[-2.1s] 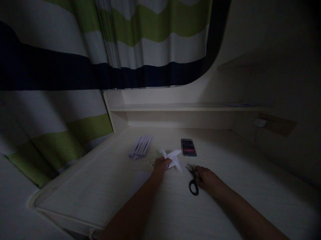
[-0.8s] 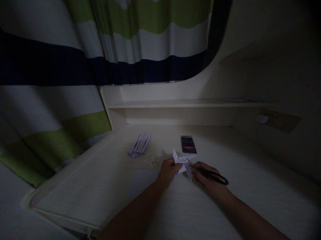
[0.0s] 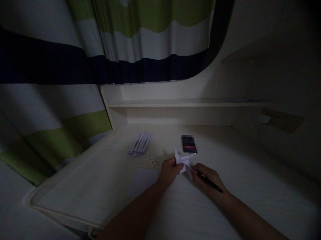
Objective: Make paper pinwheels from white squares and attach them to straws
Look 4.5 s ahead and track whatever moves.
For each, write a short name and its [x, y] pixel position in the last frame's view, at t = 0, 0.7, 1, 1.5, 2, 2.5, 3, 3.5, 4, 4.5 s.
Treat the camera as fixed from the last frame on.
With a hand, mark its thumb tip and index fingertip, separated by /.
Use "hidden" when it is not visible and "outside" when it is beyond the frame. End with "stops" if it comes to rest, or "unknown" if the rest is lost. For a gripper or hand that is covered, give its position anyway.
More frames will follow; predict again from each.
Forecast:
black-handled scissors: [203, 177] [205, 179] [204, 183] [206, 180] [202, 188] [204, 178] [203, 188] [205, 178] [204, 189] [206, 176]
left hand: [183, 165]/[185, 164] [182, 165]/[183, 167] [182, 166]/[182, 169] [182, 165]/[183, 169] [182, 170]/[182, 172] stops
right hand: [193, 173]/[189, 174] [192, 173]/[192, 177] [194, 176]/[186, 173] [190, 171]/[192, 179] [194, 184]/[186, 178] [189, 169]/[189, 179] [193, 181]/[186, 178] [189, 171]/[190, 180] [192, 180]/[187, 178] [188, 170]/[189, 178]

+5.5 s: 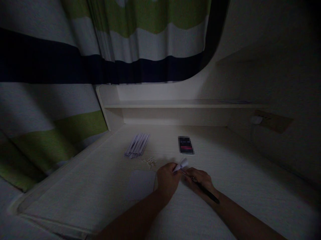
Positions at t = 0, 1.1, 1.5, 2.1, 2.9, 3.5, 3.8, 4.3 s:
black-handled scissors: [201, 187] [204, 187] [204, 186] [205, 180] [205, 177] [206, 184] [205, 184] [201, 172]
right hand: [187, 178]/[183, 176] [189, 174]/[188, 177] [188, 174]/[187, 177] [186, 170]/[187, 177] [185, 169]/[188, 179] [186, 173]/[186, 178] [186, 172]/[186, 177] [187, 163]/[186, 172]

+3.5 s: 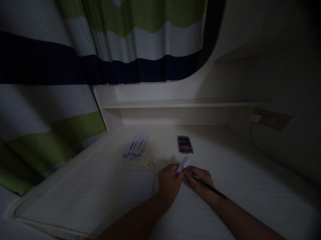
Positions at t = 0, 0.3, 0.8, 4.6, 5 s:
black-handled scissors: [205, 184] [204, 184] [200, 173] [172, 174] [172, 174]
right hand: [185, 174]/[185, 178] [184, 172]/[185, 177] [185, 164]/[185, 173] [155, 163]/[154, 163] [161, 163]/[159, 164]

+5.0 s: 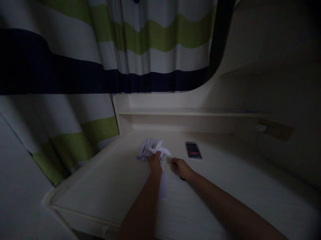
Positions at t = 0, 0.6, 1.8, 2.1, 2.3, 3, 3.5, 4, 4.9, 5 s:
white paper pinwheel: hidden [181, 158] [188, 162] [190, 161] stops
small white pin: [169, 163] [194, 163] [192, 166] [191, 167] hidden hidden hidden [193, 164] [192, 167] [192, 168]
right hand: [173, 165]/[171, 166] [195, 164]/[193, 164] [194, 166]/[190, 165] [194, 166]/[190, 166] [194, 167]/[190, 166] [194, 166]/[192, 168] [193, 164]/[195, 170] [191, 165]/[192, 164] [195, 168]/[193, 172] [195, 167]/[193, 172]

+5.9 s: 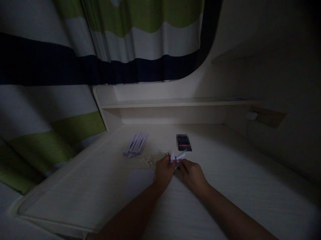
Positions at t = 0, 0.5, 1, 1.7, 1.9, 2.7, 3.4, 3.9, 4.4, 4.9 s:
white paper pinwheel: [177, 158] [177, 158] [177, 158] [177, 158] [177, 159] [178, 159] [179, 159] [178, 163] [181, 165] [181, 163]
left hand: [176, 161]/[177, 161] [176, 161]/[177, 161] [176, 162]/[177, 163] [177, 163]/[179, 165] [178, 163]/[180, 163] [178, 160]/[178, 159] [178, 159]/[177, 159] [178, 160]/[170, 150] [179, 168]/[177, 158] [180, 167]/[180, 165]
right hand: [180, 164]/[178, 168] [179, 162]/[181, 167] [180, 167]/[178, 169] [179, 164]/[179, 169] [180, 164]/[178, 168] [187, 152]/[187, 153] [182, 160]/[187, 159] [182, 162]/[182, 157] stops

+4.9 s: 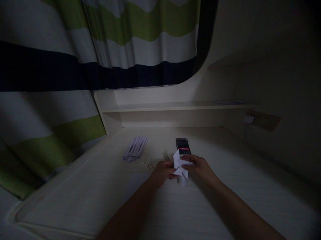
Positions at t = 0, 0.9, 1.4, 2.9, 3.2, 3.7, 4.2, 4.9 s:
white paper pinwheel: [181, 167] [182, 157] [181, 157] [175, 158] [177, 157] [178, 158] stops
left hand: [179, 170]/[179, 168] [174, 160]/[171, 157] [180, 165]/[179, 163] [173, 160]/[168, 153] [175, 162]/[171, 155] [176, 163]/[174, 156] [177, 163]/[173, 156] [179, 164]/[174, 156]
right hand: [183, 166]/[182, 159] [184, 160]/[187, 152] [183, 161]/[185, 153] [181, 165]/[178, 162] [180, 166]/[178, 163] [180, 164]/[181, 166] [180, 165]/[178, 163] [182, 166]/[180, 166]

